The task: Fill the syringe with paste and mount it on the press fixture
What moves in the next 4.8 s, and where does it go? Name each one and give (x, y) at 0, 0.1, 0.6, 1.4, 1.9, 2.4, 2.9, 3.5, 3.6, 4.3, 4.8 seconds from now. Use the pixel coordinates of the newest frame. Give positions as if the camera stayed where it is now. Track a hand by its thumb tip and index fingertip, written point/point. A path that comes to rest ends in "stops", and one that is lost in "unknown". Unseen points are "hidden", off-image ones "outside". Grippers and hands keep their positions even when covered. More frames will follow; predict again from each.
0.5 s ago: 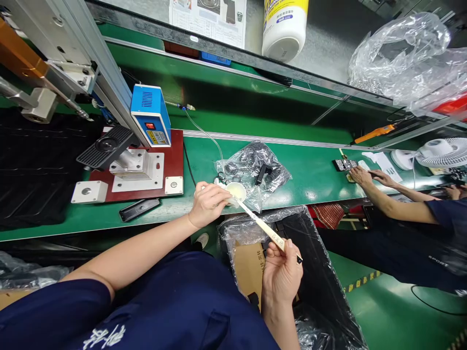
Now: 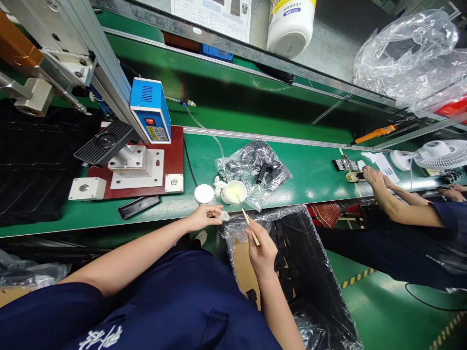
palette knife with cream handle: (246, 217) (244, 217) (261, 212) (259, 211) (275, 228) (268, 213) (216, 195) (126, 204) (121, 204) (96, 207) (109, 202)
translucent syringe barrel: (223, 216) (228, 216) (229, 212) (230, 210) (217, 203) (205, 192) (193, 214) (156, 222) (151, 221) (131, 220) (143, 209)
crumpled white wipe: (219, 185) (219, 185) (219, 185) (219, 185) (219, 185) (219, 185) (219, 185) (219, 185) (219, 185) (211, 169) (207, 164)
left hand: (223, 224)/(222, 215) (227, 225)/(228, 217) (229, 220)/(232, 211) (231, 219)/(231, 211) (218, 204)/(222, 201) (206, 189)/(209, 187) (194, 224)/(201, 217) (155, 228)/(167, 219) (150, 228)/(162, 220) (129, 227)/(138, 222) (143, 215)/(151, 210)
right hand: (247, 233)/(246, 226) (246, 232)/(242, 225) (277, 224)/(278, 222) (275, 221)/(274, 221) (291, 242)/(289, 241) (271, 231)/(273, 225) (215, 215)/(220, 207) (188, 203)/(185, 203) (195, 197)/(195, 194) (212, 167)/(210, 166) (208, 165)/(204, 166)

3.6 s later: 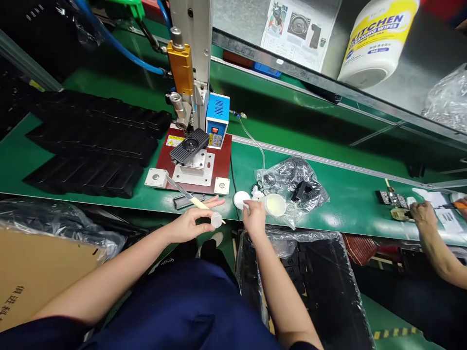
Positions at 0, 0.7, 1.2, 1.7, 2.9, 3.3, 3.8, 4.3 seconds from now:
palette knife with cream handle: (195, 201) (177, 200) (184, 197) (174, 194) (172, 195) (181, 193) (217, 193) (223, 192)
translucent syringe barrel: (216, 221) (201, 216) (209, 209) (204, 201) (202, 199) (208, 192) (244, 198) (249, 200)
crumpled white wipe: (257, 193) (254, 180) (249, 174) (247, 177) (248, 168) (250, 167) (258, 172) (256, 173)
left hand: (215, 227)/(224, 222) (199, 223)/(205, 219) (209, 214)/(214, 210) (204, 206)/(209, 199) (206, 202)/(209, 194) (214, 196)/(216, 190) (250, 203)/(248, 199) (249, 205)/(248, 200)
right hand: (242, 204)/(240, 202) (257, 179)/(255, 177) (252, 176)/(247, 176) (247, 171)/(245, 173) (245, 174)/(247, 171) (247, 173)/(249, 172) (256, 173)/(258, 173) (256, 175)/(258, 175)

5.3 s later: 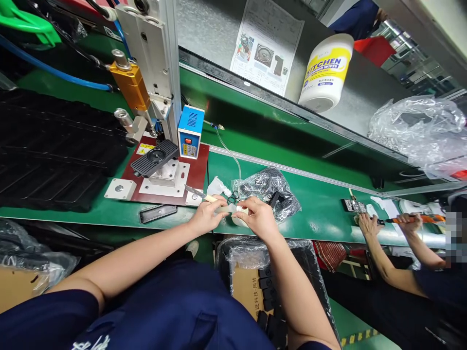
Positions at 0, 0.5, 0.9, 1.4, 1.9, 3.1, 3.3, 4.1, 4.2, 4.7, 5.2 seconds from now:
palette knife with cream handle: (209, 198) (215, 201) (220, 202) (223, 202) (229, 201) (188, 201) (177, 207) (229, 202) (232, 204) (226, 207) (216, 207)
translucent syringe barrel: (232, 209) (237, 213) (239, 216) (242, 216) (245, 216) (212, 212) (204, 216) (249, 206) (252, 208) (247, 215) (240, 223)
crumpled white wipe: (217, 188) (217, 188) (217, 188) (217, 188) (217, 188) (217, 188) (216, 188) (244, 226) (246, 226) (241, 232) (270, 225)
left hand: (227, 212)/(228, 207) (232, 215)/(234, 211) (239, 218)/(240, 213) (242, 218)/(242, 214) (247, 221)/(251, 217) (211, 219)/(214, 214) (203, 223)/(205, 219) (252, 203)/(251, 201) (256, 207)/(253, 205) (254, 214)/(250, 210) (241, 232)/(246, 228)
right hand: (233, 211)/(236, 208) (240, 218)/(243, 207) (245, 226)/(246, 214) (242, 228)/(246, 213) (261, 233)/(269, 215) (258, 208)/(253, 200) (223, 191)/(224, 184) (254, 233)/(253, 227) (261, 230)/(255, 225) (251, 232)/(252, 226) (277, 231)/(272, 224)

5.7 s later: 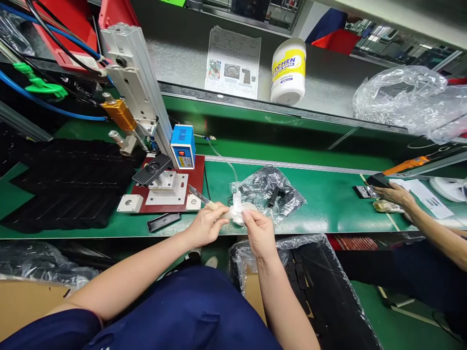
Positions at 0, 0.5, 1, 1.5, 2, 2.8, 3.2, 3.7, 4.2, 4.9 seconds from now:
palette knife with cream handle: (208, 203) (221, 200) (218, 195) (216, 196) (211, 194) (197, 193) (175, 210) (171, 217) (166, 219) (167, 217)
translucent syringe barrel: (229, 212) (237, 212) (237, 207) (233, 207) (231, 206) (215, 199) (197, 211) (191, 216) stops
crumpled white wipe: (239, 209) (249, 210) (267, 203) (241, 205) (244, 202) (256, 199) (226, 193) (221, 193) (217, 191) (212, 188)
left hand: (226, 217)/(230, 216) (237, 215)/(239, 209) (239, 212)/(238, 211) (234, 211)/(234, 211) (234, 210)/(234, 212) (217, 205)/(216, 203) (197, 217)/(198, 212) (191, 222)/(192, 216) (186, 223)/(187, 219) (188, 220)/(188, 215)
right hand: (242, 213)/(236, 213) (253, 217)/(253, 212) (264, 211)/(269, 200) (243, 216)/(234, 210) (250, 203)/(252, 199) (256, 205)/(262, 200) (229, 196)/(228, 196) (220, 187)/(222, 187) unknown

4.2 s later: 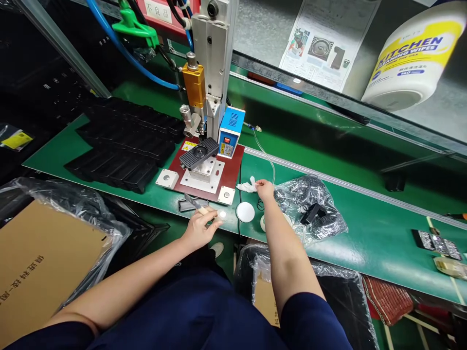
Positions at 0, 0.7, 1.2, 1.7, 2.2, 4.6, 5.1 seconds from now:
palette knife with cream handle: (202, 210) (203, 208) (205, 209) (207, 209) (195, 214) (37, 200) (59, 192)
translucent syringe barrel: (221, 216) (223, 213) (224, 214) (226, 215) (218, 218) (83, 194) (103, 188)
open jar of yellowish paste: (264, 224) (264, 224) (264, 224) (264, 224) (293, 231) (56, 158) (90, 159)
left hand: (221, 220)/(221, 216) (223, 218)/(224, 213) (224, 219)/(226, 215) (226, 219)/(227, 216) (222, 223)/(224, 221) (84, 198)/(90, 198) (105, 193)/(110, 191)

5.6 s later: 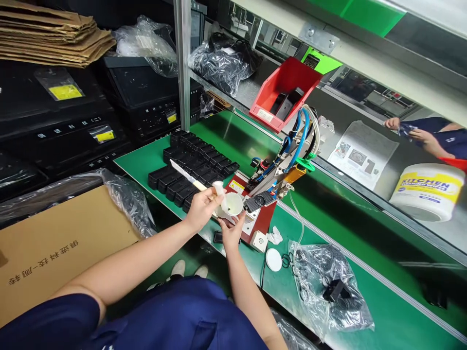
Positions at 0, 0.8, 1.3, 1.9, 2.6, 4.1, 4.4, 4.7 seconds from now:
palette knife with cream handle: (196, 183) (222, 194) (220, 192) (217, 190) (226, 182) (240, 177) stops
translucent syringe barrel: (218, 189) (239, 204) (240, 201) (234, 198) (241, 192) hidden hidden hidden
green syringe adapter cap with hose: (306, 163) (306, 163) (306, 163) (260, 176) (242, 186) stops
left hand: (223, 196)/(225, 194) (240, 210)/(240, 207) (240, 209)/(239, 209) (235, 204)/(231, 207) (242, 198)/(241, 198) (251, 195)/(246, 194) stops
right hand: (221, 219)/(244, 210) (331, 200)/(323, 186) (325, 164)/(315, 161) (270, 174)/(272, 177) (244, 184)/(251, 187) stops

